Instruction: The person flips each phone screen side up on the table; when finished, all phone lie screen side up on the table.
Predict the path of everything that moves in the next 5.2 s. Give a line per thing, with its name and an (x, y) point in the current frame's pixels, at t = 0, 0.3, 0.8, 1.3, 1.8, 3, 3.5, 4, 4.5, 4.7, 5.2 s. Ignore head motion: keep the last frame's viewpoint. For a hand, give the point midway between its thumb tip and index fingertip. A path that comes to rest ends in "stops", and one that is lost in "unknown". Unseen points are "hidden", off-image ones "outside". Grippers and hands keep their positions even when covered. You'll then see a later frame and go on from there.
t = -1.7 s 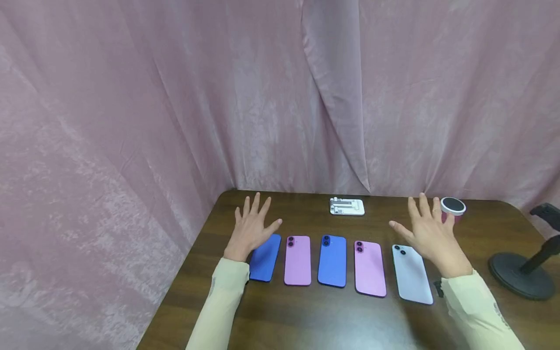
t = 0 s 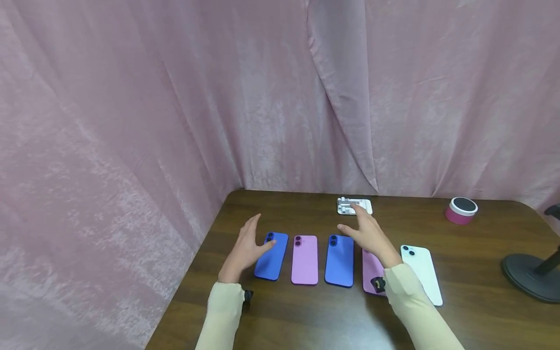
blue smartphone: (271, 257) (271, 257) (271, 257) (271, 257) (272, 255) (274, 251) (273, 247) (273, 242) (267, 242) (264, 243) (263, 249)

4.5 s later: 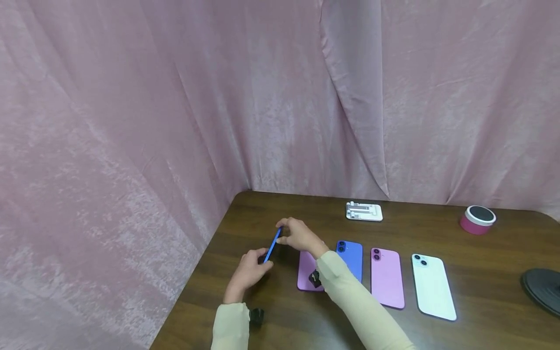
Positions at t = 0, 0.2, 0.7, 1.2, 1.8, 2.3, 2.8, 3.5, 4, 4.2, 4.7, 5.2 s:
blue smartphone: (273, 246) (271, 247) (269, 253) (272, 256) (275, 258) stops
left hand: (269, 259) (266, 261) (263, 257) (265, 260) (267, 273) (267, 273) (267, 270) (282, 254) (305, 269) (307, 275) stops
right hand: (274, 233) (272, 233) (273, 235) (277, 242) (281, 243) (282, 244) (282, 243) (299, 236) (315, 241) stops

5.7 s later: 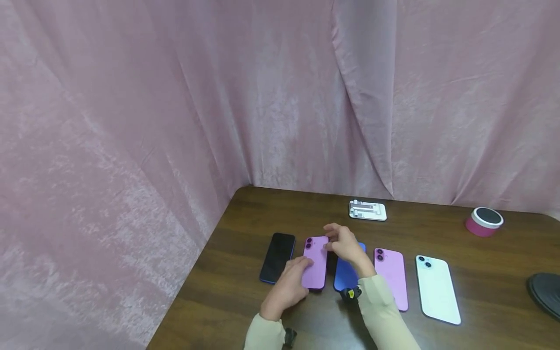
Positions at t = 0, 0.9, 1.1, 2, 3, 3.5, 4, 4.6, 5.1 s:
left hand: (307, 276) (313, 268) (312, 268) (303, 261) (299, 275) (299, 276) (298, 276) (299, 276) (310, 259)
right hand: (321, 238) (322, 234) (320, 235) (312, 236) (313, 246) (313, 248) (313, 247) (314, 246) (319, 234)

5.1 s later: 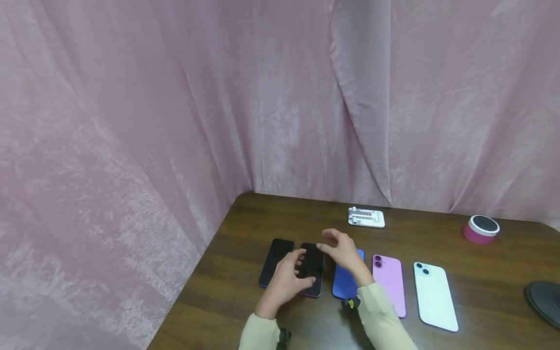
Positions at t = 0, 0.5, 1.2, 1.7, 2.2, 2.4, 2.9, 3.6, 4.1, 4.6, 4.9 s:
blue smartphone: (348, 274) (348, 274) (350, 274) (350, 274) (349, 271) (351, 270) (353, 265) (346, 261) (343, 260) (344, 268) (345, 271)
left hand: (309, 264) (333, 271) (342, 285) (340, 283) (341, 282) (349, 283) (350, 271) (342, 270) (339, 271) (336, 277) (335, 279)
right hand: (318, 239) (335, 240) (346, 250) (349, 251) (352, 248) (353, 245) (353, 243) (345, 237) (342, 242) (343, 252) (345, 255)

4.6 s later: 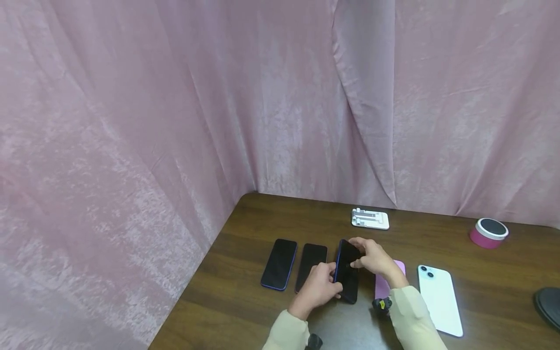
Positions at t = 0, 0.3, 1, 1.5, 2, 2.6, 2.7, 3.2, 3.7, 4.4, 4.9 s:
left hand: (339, 279) (338, 280) (335, 288) (333, 290) (348, 279) (367, 284) (372, 286) (386, 302) (383, 302) (386, 299) (394, 285)
right hand: (346, 254) (348, 256) (349, 258) (349, 258) (354, 248) (369, 249) (374, 252) (387, 258) (389, 260) (400, 259) (395, 250)

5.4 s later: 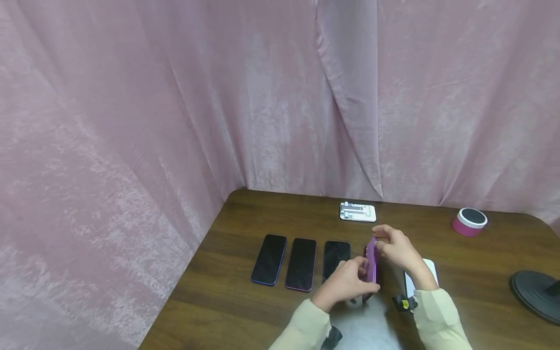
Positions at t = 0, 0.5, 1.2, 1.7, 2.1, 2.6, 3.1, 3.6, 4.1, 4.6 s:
pink smartphone: (371, 262) (368, 261) (376, 272) stops
pale blue-white smartphone: (422, 288) (422, 288) (422, 288) (422, 288) (422, 288) (422, 288) (422, 288) (422, 288) (424, 288) (398, 262)
left hand: (371, 274) (368, 274) (365, 285) (364, 285) (363, 288) (366, 287) (393, 283) (414, 296) (417, 304) (411, 298)
right hand: (371, 238) (366, 243) (371, 254) (373, 254) (372, 254) (374, 252) (389, 244) (411, 251) (417, 258) (411, 254)

